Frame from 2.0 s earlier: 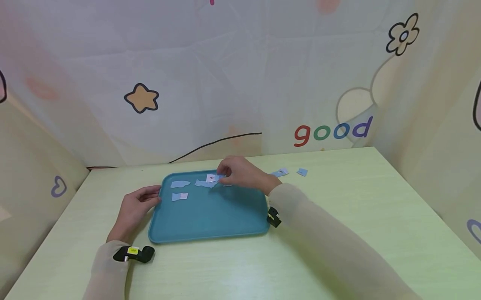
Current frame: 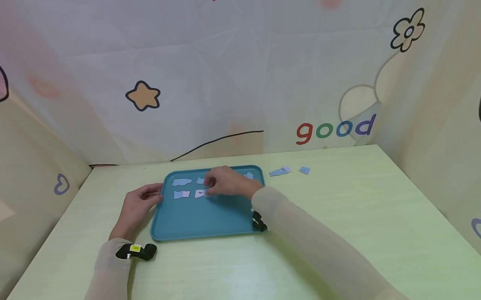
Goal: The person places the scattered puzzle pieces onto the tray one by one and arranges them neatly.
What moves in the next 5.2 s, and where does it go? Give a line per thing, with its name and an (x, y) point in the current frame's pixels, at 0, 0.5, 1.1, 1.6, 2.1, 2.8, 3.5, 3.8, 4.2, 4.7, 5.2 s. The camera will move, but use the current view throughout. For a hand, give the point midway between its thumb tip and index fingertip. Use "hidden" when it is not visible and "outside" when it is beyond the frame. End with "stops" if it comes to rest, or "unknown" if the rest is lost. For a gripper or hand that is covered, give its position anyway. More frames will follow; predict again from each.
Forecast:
right hand: (211, 188) (216, 184) (237, 175) (251, 169) (258, 167) (268, 166) (278, 165) (281, 166) (282, 167) (284, 169) (283, 171)

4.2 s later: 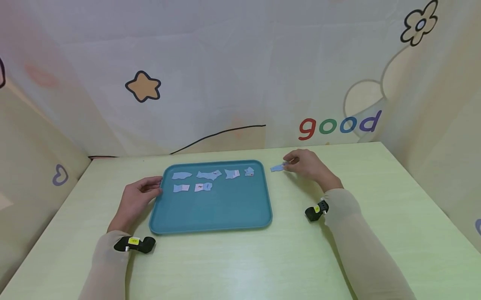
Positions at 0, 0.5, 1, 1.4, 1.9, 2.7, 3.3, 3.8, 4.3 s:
long light blue paper piece: (278, 167) (278, 166) (278, 166) (279, 166) (277, 167) (278, 167) (274, 163) (267, 164) (258, 167)
right hand: (284, 163) (285, 165) (284, 167) (284, 169) (284, 169) (285, 170) (282, 166) (274, 167) (266, 169)

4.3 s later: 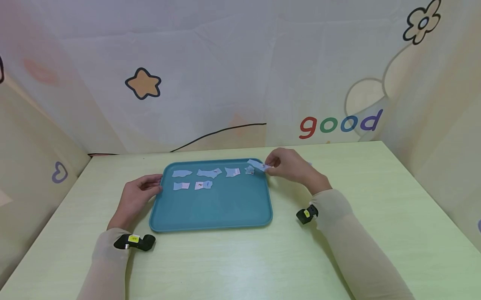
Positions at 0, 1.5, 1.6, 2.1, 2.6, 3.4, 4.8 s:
long light blue paper piece: (259, 166) (234, 177) (234, 177) (231, 183) stops
right hand: (267, 168) (245, 177) (244, 176) (241, 180) (239, 181) (242, 176) (272, 165)

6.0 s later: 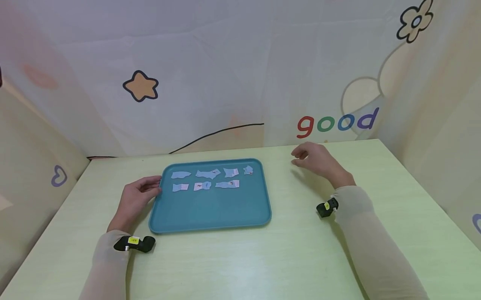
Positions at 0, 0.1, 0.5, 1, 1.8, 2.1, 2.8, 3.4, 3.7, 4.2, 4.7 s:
small square blue paper piece: (304, 165) (304, 165) (304, 165) (304, 165) (304, 164) (303, 164) (301, 164) (287, 163) (276, 165) (261, 171) (254, 175)
right hand: (291, 158) (293, 158) (298, 158) (303, 158) (303, 164) (303, 164) (300, 164) (288, 163) (279, 165) (264, 171) (256, 175)

